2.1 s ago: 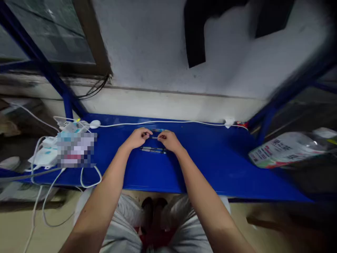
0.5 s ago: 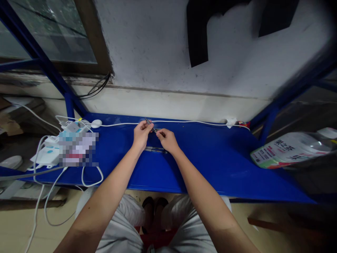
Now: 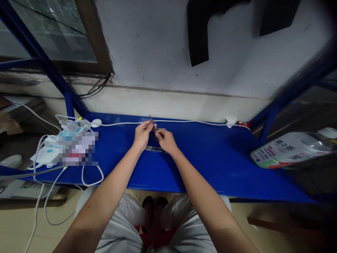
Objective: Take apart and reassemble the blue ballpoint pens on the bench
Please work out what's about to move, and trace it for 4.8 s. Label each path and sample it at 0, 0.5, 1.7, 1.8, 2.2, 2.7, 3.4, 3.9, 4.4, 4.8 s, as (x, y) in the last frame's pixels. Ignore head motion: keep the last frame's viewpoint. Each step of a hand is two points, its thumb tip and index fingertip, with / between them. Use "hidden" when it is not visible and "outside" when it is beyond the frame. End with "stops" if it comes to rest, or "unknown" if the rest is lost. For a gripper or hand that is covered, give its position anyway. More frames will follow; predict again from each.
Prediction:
clear ballpoint pen with dark grip: (153, 124) (154, 126) (154, 127) (154, 127) (155, 128) (155, 128) (166, 126) (162, 128) stops
left hand: (155, 124)/(153, 122) (156, 124)/(153, 123) (156, 124)/(154, 123) (156, 124)/(154, 123) (155, 125)/(155, 124) (154, 124)/(155, 122) (151, 127)/(152, 126) (139, 119)/(151, 126) stops
right hand: (156, 135)/(155, 136) (157, 135)/(155, 136) (158, 135)/(156, 135) (157, 134)/(156, 135) (157, 135)/(156, 136) (155, 132)/(155, 136) (174, 122)/(168, 123) (171, 124)/(169, 125) stops

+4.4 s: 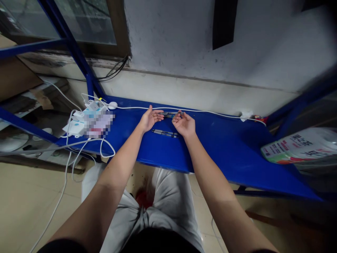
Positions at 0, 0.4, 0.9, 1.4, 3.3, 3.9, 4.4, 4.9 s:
clear ballpoint pen with dark grip: (174, 114) (174, 114) (173, 114) (171, 114) (166, 113) stops
left hand: (152, 103)/(163, 111) (150, 102)/(163, 111) (149, 103)/(162, 112) (151, 104)/(160, 112) (159, 118)/(159, 112) (156, 117)/(157, 113) (154, 117)/(156, 113) (152, 116)/(155, 115)

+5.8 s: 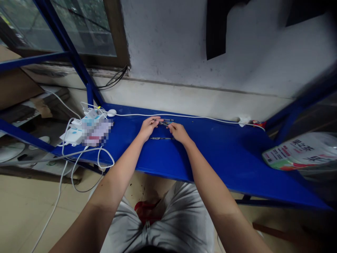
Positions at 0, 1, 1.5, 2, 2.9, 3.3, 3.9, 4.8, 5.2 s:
clear ballpoint pen with dark grip: (164, 124) (162, 122) (161, 122) (160, 122) (159, 124) (159, 120) (154, 121) (152, 120) (151, 120)
left hand: (161, 121)/(160, 118) (158, 117)/(155, 123) (161, 120)/(157, 120) (162, 122)/(160, 117) (160, 117)/(156, 123) (161, 120)/(159, 118) (158, 116)/(155, 120) stops
right hand: (169, 125)/(167, 129) (167, 125)/(164, 128) (167, 126)/(166, 127) (166, 125)/(165, 127) (164, 126)/(162, 124) (166, 124)/(165, 123) (167, 126)/(166, 124) (173, 128)/(172, 128) (175, 127)/(174, 128)

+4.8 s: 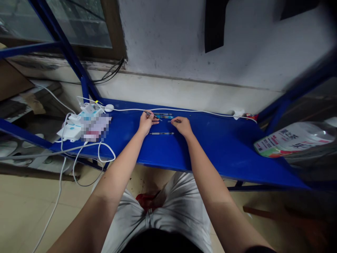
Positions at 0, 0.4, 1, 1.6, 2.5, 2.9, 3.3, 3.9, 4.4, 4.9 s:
clear ballpoint pen with dark grip: (150, 115) (150, 115) (150, 114) (155, 117) (154, 116) (155, 117) (153, 115) (156, 120) stops
pen refill with dark grip section: (174, 121) (175, 121) (174, 121) (169, 123) (168, 125) stops
left hand: (154, 113)/(152, 114) (154, 113)/(152, 114) (154, 112)/(152, 114) (162, 115)/(158, 116) (158, 117)/(158, 118) (159, 119)/(160, 119) (155, 117)/(154, 118) (153, 121)/(154, 120) (149, 119)/(152, 118) (149, 119)/(153, 119)
right hand: (172, 122)/(171, 122) (173, 121)/(172, 122) (172, 123)/(171, 122) (168, 122)/(166, 122) (180, 124)/(177, 123) (178, 123)/(173, 124) stops

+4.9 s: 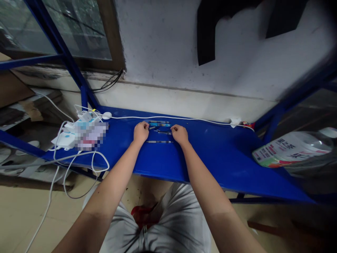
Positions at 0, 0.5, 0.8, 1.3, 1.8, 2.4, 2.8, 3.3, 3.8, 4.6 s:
left hand: (146, 127)/(150, 126) (153, 128)/(154, 129) (154, 127)/(155, 129) (154, 128)/(155, 129) (155, 128)/(155, 129) (152, 128)/(152, 130) stops
right hand: (173, 129)/(170, 129) (173, 129)/(170, 129) (173, 128)/(170, 129) (173, 128)/(170, 128) (173, 128)/(170, 129) (173, 128)/(170, 129) (174, 128)/(170, 128) (173, 128)/(170, 128) (173, 128)/(170, 128) (166, 130)/(161, 127)

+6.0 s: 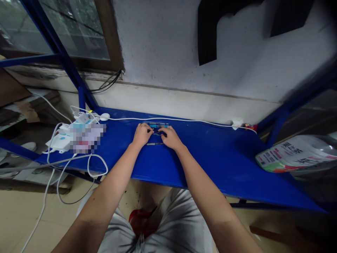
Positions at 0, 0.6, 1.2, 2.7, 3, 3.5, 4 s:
right hand: (162, 135)/(157, 131) (164, 136)/(162, 136) (165, 134)/(162, 135) (165, 132)/(164, 132) (164, 134)/(163, 134) (173, 127)/(170, 128) (168, 131)/(166, 131)

